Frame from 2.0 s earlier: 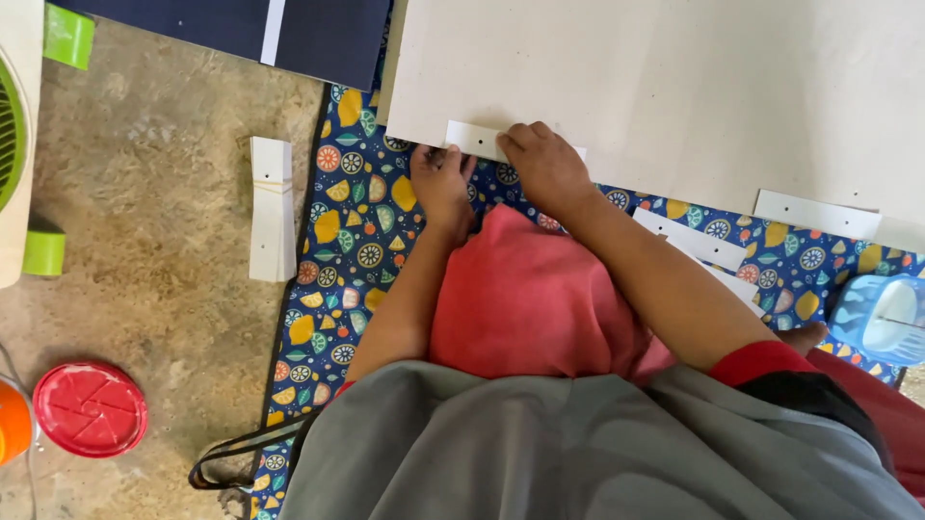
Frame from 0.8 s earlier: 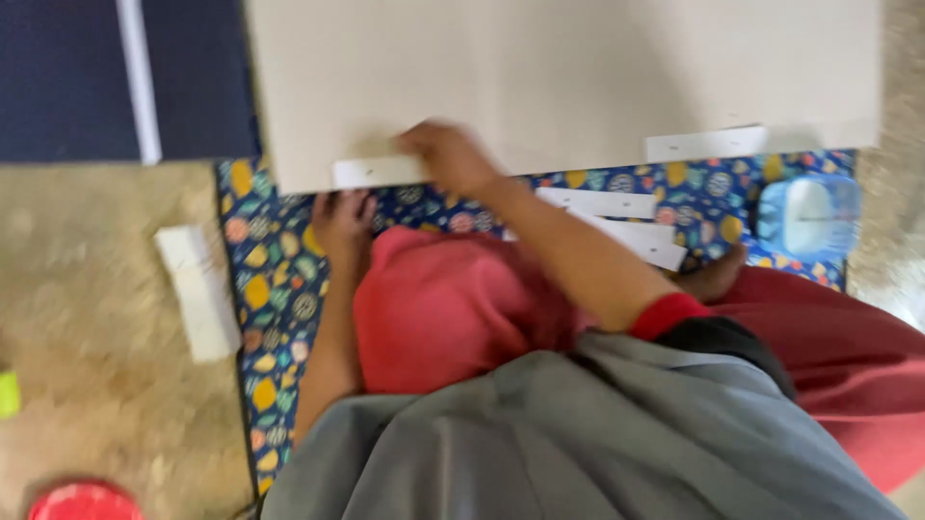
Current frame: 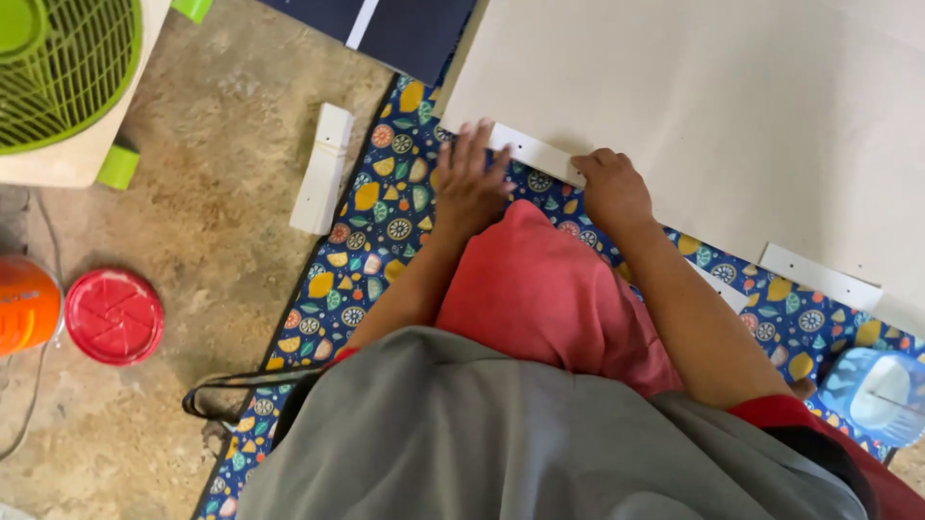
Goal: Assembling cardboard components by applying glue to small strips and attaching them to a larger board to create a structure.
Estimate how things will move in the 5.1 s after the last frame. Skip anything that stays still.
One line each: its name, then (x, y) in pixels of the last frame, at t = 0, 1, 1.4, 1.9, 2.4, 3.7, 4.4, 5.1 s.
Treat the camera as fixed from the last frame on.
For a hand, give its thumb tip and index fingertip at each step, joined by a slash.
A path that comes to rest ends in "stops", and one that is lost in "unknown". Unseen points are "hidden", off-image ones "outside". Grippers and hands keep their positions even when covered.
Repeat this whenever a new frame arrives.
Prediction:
large beige and navy cardboard sheet: (701, 116) (701, 116) (701, 116) (701, 116) (701, 116) (701, 116) (691, 2) (746, 23)
white two-hole card strip: (539, 156) (539, 157) (544, 150) (545, 148) (569, 136) stops
left hand: (515, 181)/(507, 148) (541, 168)/(528, 139) (527, 171)/(528, 139) (513, 158)/(500, 156) (501, 158)/(461, 136) (529, 56)/(509, 13) (678, 160)/(695, 124) (707, 192)/(719, 152)
right hand: (594, 175)/(578, 161) (578, 193)/(569, 160) (578, 190)/(570, 157) (591, 186)/(583, 158) (603, 181)/(595, 165) (869, 197)/(862, 154) (916, 257)/(919, 275) outside

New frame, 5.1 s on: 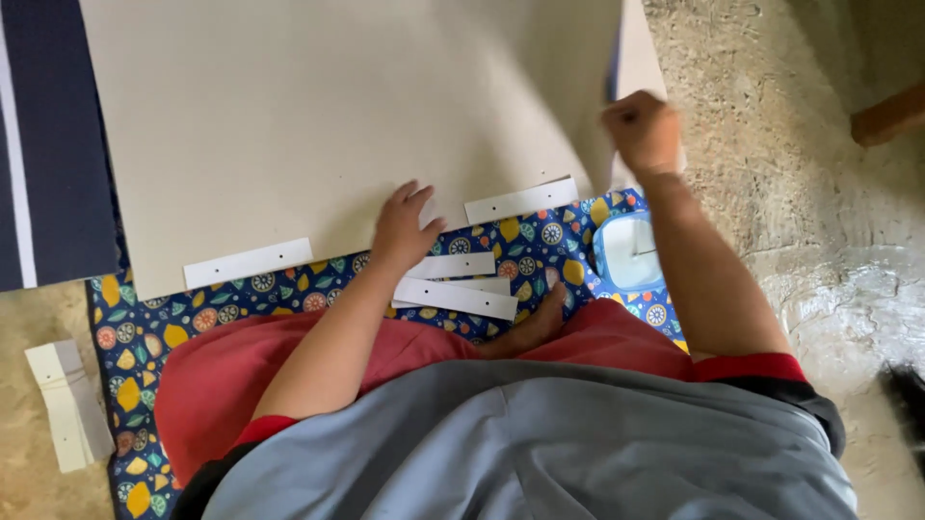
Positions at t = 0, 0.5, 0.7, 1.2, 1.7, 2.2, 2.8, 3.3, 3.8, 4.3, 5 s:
large beige and navy cardboard sheet: (354, 116) (316, 141) (319, 140) (271, 146) (228, 187) (179, 222) (191, 235) (152, 234) (204, 217) (205, 221) (336, 144)
white two-hole card strip: (247, 263) (247, 263) (247, 263) (137, 288) (17, 336) outside outside outside outside outside (211, 227)
left hand: (440, 223)/(430, 190) (490, 178)/(479, 167) (487, 177)/(455, 155) (497, 258)/(479, 178) (239, 278)/(247, 233) (175, 403)/(97, 376) (201, 338)/(186, 339) (245, 324)/(224, 333) (249, 323)/(229, 320) (217, 328)/(209, 328) (443, 268)/(418, 228)
right hand: (613, 117)/(613, 113) (537, 157)/(533, 150) (549, 154)/(570, 150) (481, 154)/(497, 141) (324, 218)/(290, 161) (232, 340)/(172, 304) (291, 297)/(239, 275) (327, 254)/(286, 243) (296, 286)/(262, 247) (278, 294)/(263, 264) (549, 150)/(534, 140)

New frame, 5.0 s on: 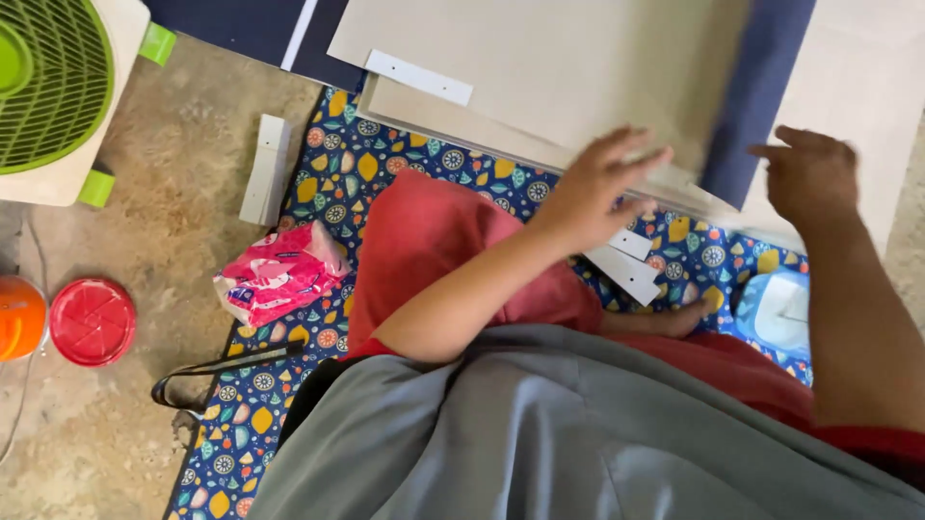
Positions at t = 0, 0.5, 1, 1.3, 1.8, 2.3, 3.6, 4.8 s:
large beige and navy cardboard sheet: (564, 65) (595, 76) stops
white two-hole card strip: (419, 78) (439, 60) stops
pink wet wipes packet: (280, 273) (290, 261) (310, 225) (314, 198) (328, 189) (269, 323) (273, 251) (273, 251)
white wet wipe: hidden hidden hidden (322, 185) (340, 155) (403, 116) (619, 63) (578, 22)
left hand: (652, 201)/(670, 149) (342, 244)/(341, 211) (323, 173)/(302, 184) (282, 168)/(287, 160) (285, 174)/(286, 169) (223, 288)/(226, 291) (607, 78)/(623, 66) (544, 61)/(562, 15)
right hand: (771, 164)/(759, 149) (398, 115)/(385, 99) (335, 235)/(331, 236) (349, 189)/(354, 170) (393, 121)/(377, 123) (467, 59)/(438, 61) (626, 63)/(629, 64) (573, 44)/(580, 30)

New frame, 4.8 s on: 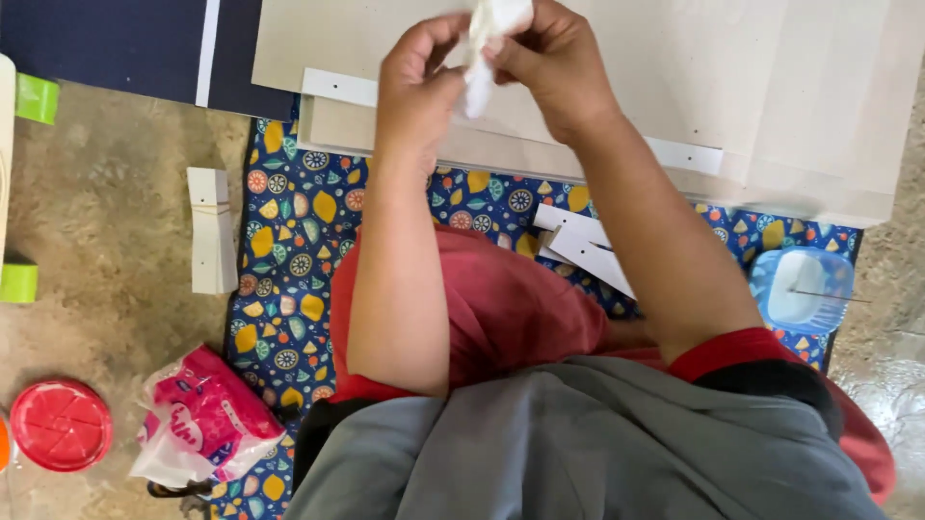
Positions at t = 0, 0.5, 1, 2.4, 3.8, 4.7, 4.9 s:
large beige and navy cardboard sheet: (564, 72) (564, 72) (564, 72) outside outside outside outside
white wet wipe: (488, 43) (798, 129) (674, 211) (691, 210) (691, 210) (710, 145) (707, 97)
left hand: (462, 81)/(468, 24) (601, 112)/(597, 83) (627, 154)/(639, 126) (592, 50)/(574, 57) (607, 127)/(607, 79) (609, 135)/(608, 82) (623, 113)/(670, 71)
right hand: (490, 55)/(495, 37) (830, 119)/(813, 101) (700, 175)/(702, 162) (602, 108)/(620, 111) (693, 107)/(683, 106) (706, 169)/(703, 157) (699, 119)/(698, 100)

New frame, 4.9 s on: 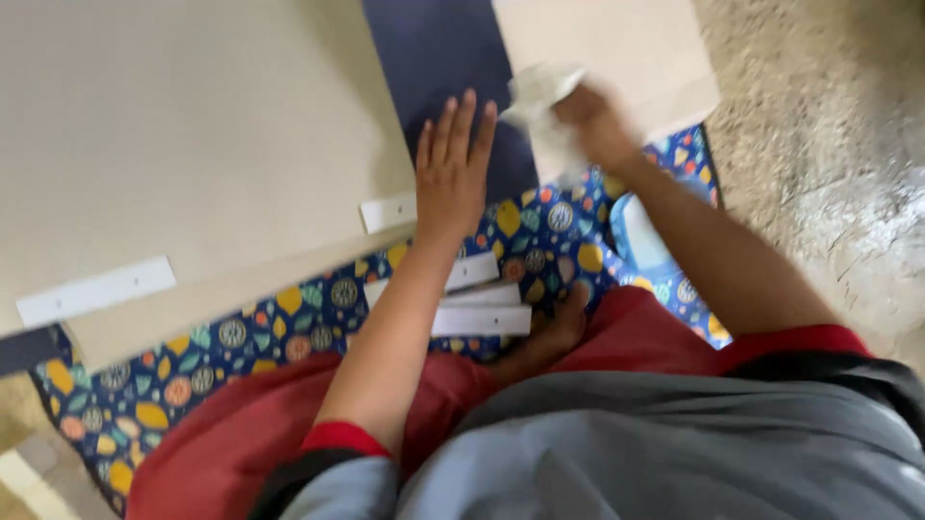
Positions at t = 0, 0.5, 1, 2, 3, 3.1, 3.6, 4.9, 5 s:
large beige and navy cardboard sheet: (260, 130) (260, 130) (260, 130) (198, 101) (239, 220) (254, 214) (262, 215) (260, 221) (269, 223)
white two-hole card strip: (95, 292) (95, 292) (95, 292) (90, 290) (32, 326) (47, 317) (24, 289) hidden hidden
white wet wipe: (543, 108) (431, 134) (569, 246) (601, 279) stops
left hand: (476, 156)/(490, 107) (484, 173)/(472, 151) (490, 177)/(493, 145) (464, 189)/(472, 166) (187, 386)/(160, 362) (187, 371)/(172, 363) (64, 428)/(75, 414) (80, 417)/(30, 428) (157, 363)/(122, 356)
right hand: (564, 115)/(557, 98) (428, 111)/(423, 100) (541, 230)/(553, 232) (487, 153)/(496, 136) (289, 307)/(294, 292) (283, 301)/(287, 288) (344, 304)/(326, 265) (344, 269)/(345, 263) (344, 276)/(341, 271)

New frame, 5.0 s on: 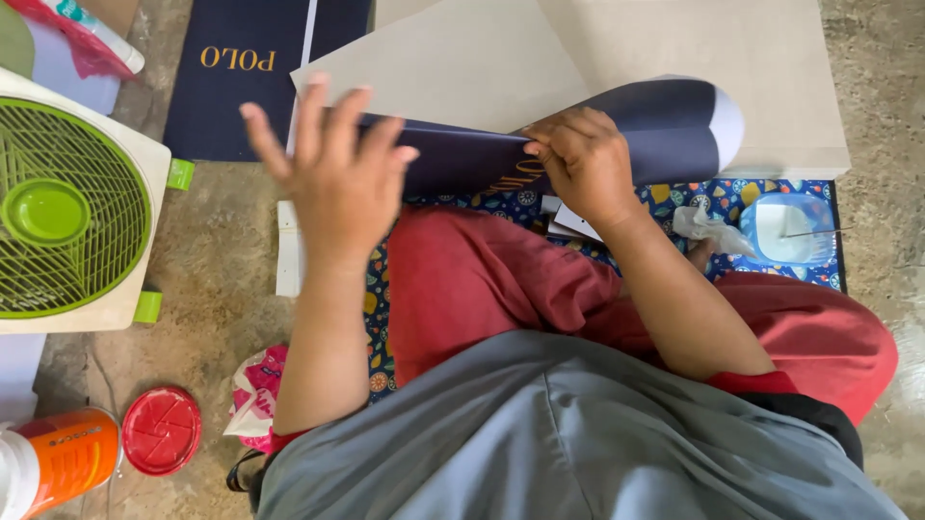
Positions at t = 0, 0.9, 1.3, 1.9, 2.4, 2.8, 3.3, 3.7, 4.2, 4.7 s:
large beige and navy cardboard sheet: (484, 108) (462, 121) (460, 123) (475, 122) (457, 133) (464, 130) (490, 116) (486, 108) (489, 111) (484, 120)
white two-hole card strip: hidden (316, 124) (318, 125) (332, 116) (323, 138) (318, 146) (342, 141) (338, 142) (343, 145) (347, 158)
left hand: (416, 132)/(398, 123) (466, 160)/(452, 161) (518, 173)/(500, 161) (497, 162)/(483, 169) (544, 152)/(534, 153) (539, 149)/(531, 153) (440, 169)/(438, 185) (461, 165)/(455, 178) (482, 175)/(479, 191) (561, 172)/(539, 185)
right hand: (529, 145)/(532, 137) (556, 169)/(563, 150) (539, 166)/(549, 162) (653, 158)/(663, 150) (570, 166)/(587, 108) (572, 150)/(570, 156) (626, 130)/(638, 127) (633, 131)/(634, 136) (592, 152)/(608, 156) (561, 184)/(559, 162)

